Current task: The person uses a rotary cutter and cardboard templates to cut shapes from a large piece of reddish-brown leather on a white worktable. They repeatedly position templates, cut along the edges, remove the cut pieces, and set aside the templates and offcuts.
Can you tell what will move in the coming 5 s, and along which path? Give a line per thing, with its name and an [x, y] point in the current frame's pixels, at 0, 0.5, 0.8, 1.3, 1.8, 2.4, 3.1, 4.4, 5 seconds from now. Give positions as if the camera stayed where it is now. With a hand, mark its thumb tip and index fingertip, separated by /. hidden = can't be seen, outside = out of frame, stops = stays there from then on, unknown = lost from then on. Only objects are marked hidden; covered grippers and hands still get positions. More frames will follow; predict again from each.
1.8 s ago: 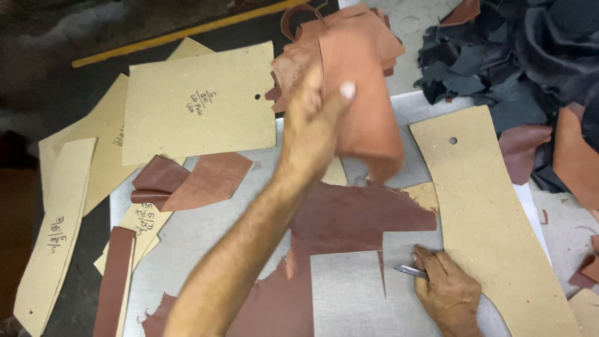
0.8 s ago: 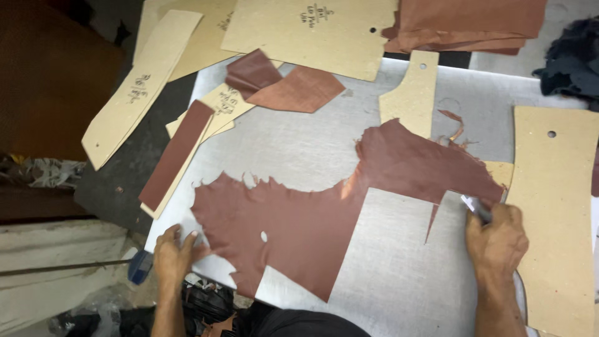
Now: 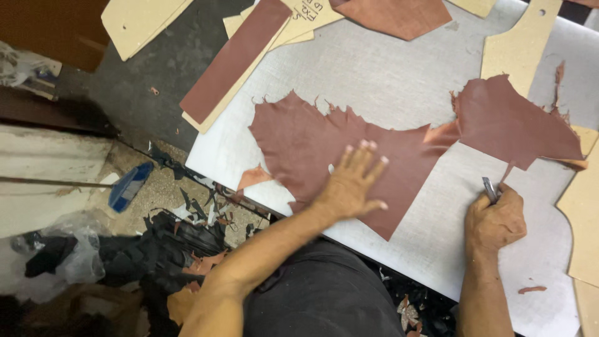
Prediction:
metal cutting knife: [490, 190] [504, 195] [507, 200] [508, 208] [506, 203] [509, 204] [504, 201] [492, 198] [381, 205]
long reddish-brown leather strip: [234, 58] [234, 58] [234, 58] [206, 51] [213, 57] [170, 25] [157, 35] stops
long narrow cardboard template: [239, 77] [239, 77] [239, 77] [218, 69] [162, 132] [210, 86] [210, 85] [354, 164] [357, 154]
left hand: [389, 205]/[385, 157] [345, 158]/[352, 116] [299, 106]/[293, 73] [220, 83]/[201, 59] [224, 98]/[195, 60] [162, 50]/[154, 31] [198, 141]/[174, 115] [332, 202]/[329, 160] [287, 153]/[295, 137]
right hand: [494, 197]/[500, 191] [502, 194]/[500, 194] [503, 199]/[507, 194] [507, 214]/[511, 209] [497, 202]/[502, 201] [505, 205]/[509, 203] [504, 203]/[508, 200] [497, 209]/[498, 201] [383, 208]/[403, 187]

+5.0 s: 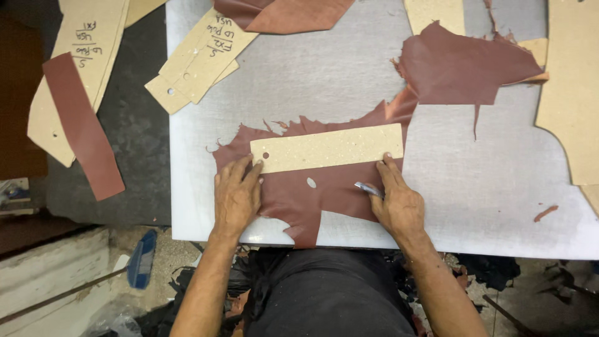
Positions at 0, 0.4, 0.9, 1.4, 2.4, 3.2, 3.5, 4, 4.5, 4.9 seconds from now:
metal cutting knife: [369, 189] [377, 191] [394, 183] [282, 140] [402, 142] [290, 185] [280, 175] [282, 200] [346, 173] [439, 159]
long narrow cardboard template: [327, 149] [334, 148] [339, 150] [353, 147] [321, 154] [345, 152] [357, 153] [359, 153] [345, 152] [344, 130]
left hand: [259, 179]/[260, 162] [265, 177]/[261, 159] [274, 178]/[271, 164] [338, 206]/[323, 175] [390, 189]/[390, 151] [323, 144]/[304, 147] [327, 150]/[328, 149] [310, 159]/[336, 149] [281, 156]/[320, 148] [285, 151]/[297, 134]
right hand: [372, 191]/[381, 163] [375, 189]/[386, 163] [385, 189]/[397, 163] [298, 147]/[279, 134] [405, 156]/[404, 139] [291, 198]/[294, 184] [276, 171]/[279, 165] [282, 206]/[282, 194] [369, 192]/[348, 168] [435, 164]/[439, 153]

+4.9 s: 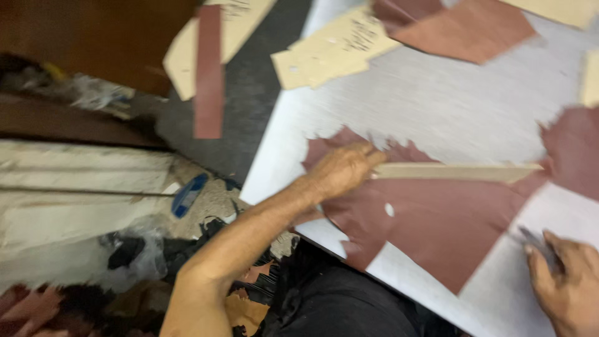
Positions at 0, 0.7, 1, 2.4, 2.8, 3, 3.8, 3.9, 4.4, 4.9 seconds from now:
metal cutting knife: [538, 245] hidden hidden [341, 157] [295, 159] [302, 186] [481, 221] [517, 249] [594, 301] [589, 294]
large ragged reddish-brown leather piece: [440, 211] [440, 211] [440, 211] [400, 217] [401, 222] [395, 221] [409, 222] [409, 222] [459, 238] [460, 245]
long narrow cardboard template: [449, 171] [267, 91] stops
curled leather strip with tan underside: hidden [340, 205] [273, 133] [242, 134] [235, 126] [239, 130] [213, 100] [222, 87] [235, 97] [235, 97]
left hand: [374, 165]/[395, 155] [339, 214]/[346, 178] [274, 178]/[276, 166] [235, 145]/[220, 127] [288, 141]/[281, 138] [291, 140]/[283, 140] [256, 73]/[254, 60] [275, 97]/[274, 75] [387, 250]/[397, 225] [389, 208]/[392, 182]
right hand: [530, 248]/[541, 239] [370, 195]/[373, 184] [304, 85]/[302, 83] [333, 161]/[340, 149] [302, 164]/[302, 154] [309, 179]/[302, 173] [451, 210]/[473, 196] [484, 244]/[511, 250] [550, 286]/[554, 286] [555, 284]/[558, 298]

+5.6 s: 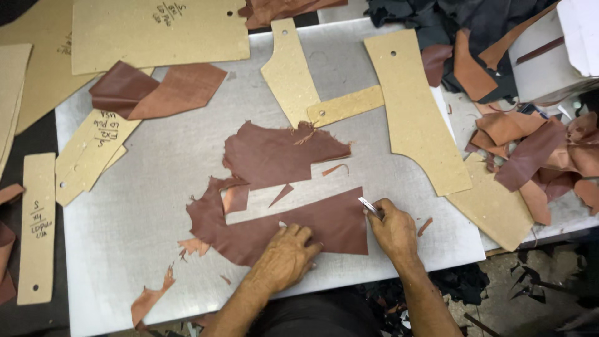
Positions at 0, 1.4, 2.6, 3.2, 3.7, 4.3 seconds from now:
metal cutting knife: [371, 208] [344, 273] [308, 223] [348, 197] [365, 193] [391, 231]
large ragged reddish-brown leather piece: [281, 215] [253, 232] stops
small yellow rounded template: [345, 106] [327, 237] [328, 219] stops
left hand: [314, 267]/[319, 247] [301, 274]/[294, 248] [364, 278]/[328, 237] [360, 284]/[327, 240] [357, 285]/[327, 240] [326, 254]/[324, 225]
right hand: [367, 211]/[375, 210] [354, 266]/[346, 246] [329, 226]/[310, 221] [360, 195]/[343, 193] [380, 207]/[370, 192] [399, 245]/[393, 228]

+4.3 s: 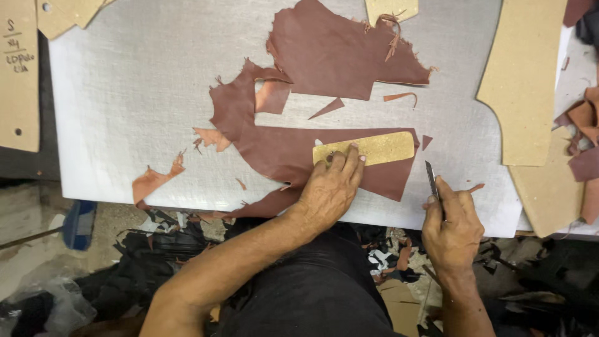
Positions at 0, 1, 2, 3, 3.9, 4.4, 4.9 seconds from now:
metal cutting knife: [432, 183] [349, 182] [349, 176] hidden [262, 64] [279, 79] [321, 184]
large ragged reddish-brown leather piece: [290, 140] [290, 140] [290, 140] [280, 125] [234, 81] [241, 86] [307, 140]
small yellow rounded template: [365, 151] [377, 148] [381, 149] [163, 35] stops
short reddish-brown leather strip: hidden hidden hidden [463, 104] hidden hidden [448, 49]
left hand: [351, 186]/[359, 155] [368, 142]/[374, 142] [360, 153]/[368, 145] [273, 207]/[257, 200] [93, 145]/[89, 141] [76, 44]/[70, 43] [234, 140]/[238, 98]
right hand: [435, 199]/[437, 180] [351, 196]/[353, 177] [380, 180]/[362, 167] [448, 108]/[456, 85] [257, 72]/[268, 66] [272, 85]/[285, 81] [312, 191]/[318, 189]

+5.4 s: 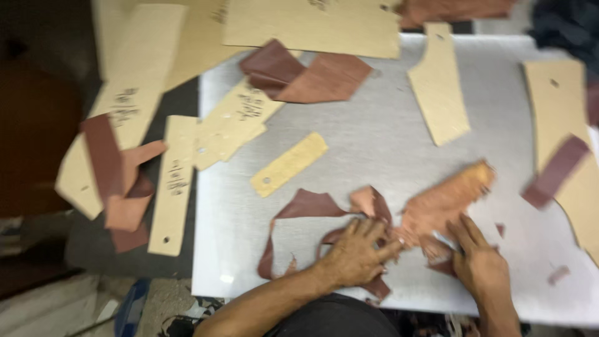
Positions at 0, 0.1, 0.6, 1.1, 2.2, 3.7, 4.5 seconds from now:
metal cutting knife: [447, 242] [445, 242] [420, 181] [422, 178] [447, 188] [439, 185] [451, 184]
large ragged reddish-brown leather piece: [398, 229] [392, 222] [382, 223] [326, 213] [333, 211] stops
short rectangular cardboard template: [220, 150] [220, 150] [220, 150] [220, 150] [220, 150] [319, 171] [351, 192]
tapered labelled cardboard template: [236, 114] [236, 114] [236, 114] [236, 114] [230, 113] [214, 108] [214, 108]
left hand: [382, 272]/[400, 244] [382, 250]/[387, 241] [350, 245]/[346, 250] [288, 229]/[284, 228] [225, 164]/[195, 123] [286, 197]/[293, 181] [380, 241]/[359, 201]
right hand: [458, 249]/[455, 224] [448, 238]/[443, 217] [434, 182]/[421, 170] [413, 187]/[424, 179] [448, 188]/[450, 189] [443, 189]/[444, 190] [443, 189]/[451, 174]

